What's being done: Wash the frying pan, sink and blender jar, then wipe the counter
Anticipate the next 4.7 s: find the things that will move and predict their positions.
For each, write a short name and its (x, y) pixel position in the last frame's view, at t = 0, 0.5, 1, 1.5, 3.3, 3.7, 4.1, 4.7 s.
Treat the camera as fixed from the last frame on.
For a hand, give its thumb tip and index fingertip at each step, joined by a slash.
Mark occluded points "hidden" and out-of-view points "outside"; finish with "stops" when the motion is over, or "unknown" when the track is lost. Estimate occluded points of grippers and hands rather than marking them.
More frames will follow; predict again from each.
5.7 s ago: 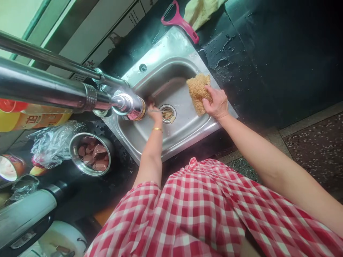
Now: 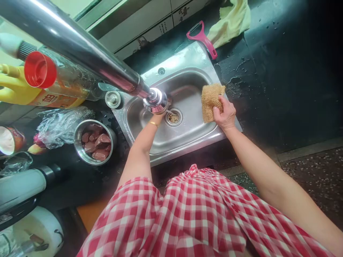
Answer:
tan loofah sponge: (212, 102) (211, 102) (210, 103) (209, 103) (208, 102) (208, 102) (196, 101) (196, 106)
metal sink strainer basket: (173, 117) (173, 117) (173, 117) (173, 117) (173, 117) (173, 117) (172, 118) (173, 129)
clump of pale food scraps: hidden hidden hidden hidden (161, 112) (153, 115) stops
right hand: (214, 109)/(217, 97) (212, 109)/(215, 97) (211, 108)/(214, 97) (211, 108)/(213, 97) (211, 108)/(213, 97) (211, 108)/(212, 97) (202, 110)/(201, 100) (177, 128)/(178, 124)

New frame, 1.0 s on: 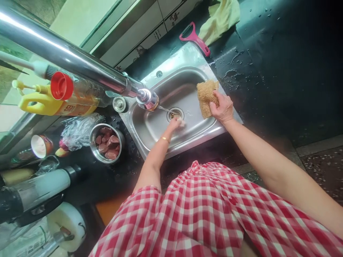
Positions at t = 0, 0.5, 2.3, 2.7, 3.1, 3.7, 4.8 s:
tan loofah sponge: (207, 98) (207, 98) (206, 98) (205, 97) (195, 98) (195, 103) (195, 103)
metal sink strainer basket: (175, 115) (175, 115) (175, 115) (175, 115) (174, 116) (174, 127) (180, 124)
clump of pale food scraps: hidden hidden (164, 112) (157, 116) (157, 116) (157, 116) (183, 118)
right hand: (210, 103)/(212, 92) (210, 103)/(211, 92) (210, 103)/(211, 92) (210, 103)/(210, 92) (201, 106)/(200, 96) (178, 125)/(180, 122) (184, 124)/(185, 117)

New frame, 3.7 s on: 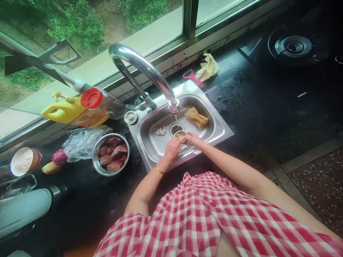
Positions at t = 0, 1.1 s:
clump of pale food scraps: (161, 131) (186, 131)
left hand: (181, 143)/(182, 141) (182, 130)/(183, 128)
right hand: (183, 136)/(183, 135) (189, 134)/(188, 130)

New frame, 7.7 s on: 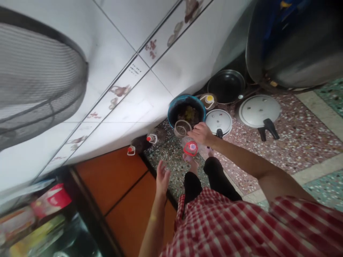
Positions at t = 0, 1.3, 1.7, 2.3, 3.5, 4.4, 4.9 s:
metal sink strainer basket: (183, 128) (194, 121) (143, 190) hidden hidden outside outside
right hand: (188, 135)/(188, 135) (195, 121)/(200, 125) (168, 171)/(165, 174) unknown

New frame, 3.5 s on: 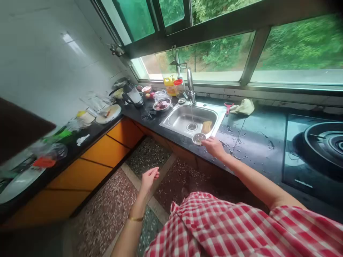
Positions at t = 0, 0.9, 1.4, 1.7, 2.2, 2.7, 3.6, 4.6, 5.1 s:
tan loofah sponge: (207, 127) (207, 127) (207, 127) (207, 127) (207, 125) (190, 118) (188, 122) (183, 116) (188, 118)
metal sink strainer basket: (199, 138) (193, 121) (192, 126) stops
left hand: (160, 169)/(160, 168) (184, 122)/(186, 123) (197, 116)/(198, 119) unknown
right hand: (205, 143)/(204, 146) (195, 121)/(194, 123) (194, 124)/(193, 127) (193, 126)/(192, 128) (200, 128)/(203, 123) (191, 118)/(196, 116) (195, 122)/(196, 122) (191, 118)/(190, 120) unknown

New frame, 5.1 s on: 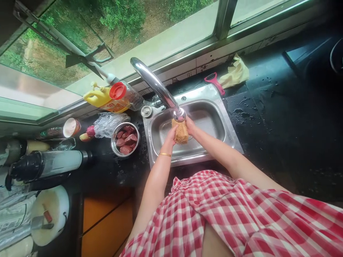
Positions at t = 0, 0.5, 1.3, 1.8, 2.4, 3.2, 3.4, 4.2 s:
tan loofah sponge: (181, 131) (192, 118) (197, 127) (192, 131) (193, 119) (201, 117) (179, 121) (197, 117)

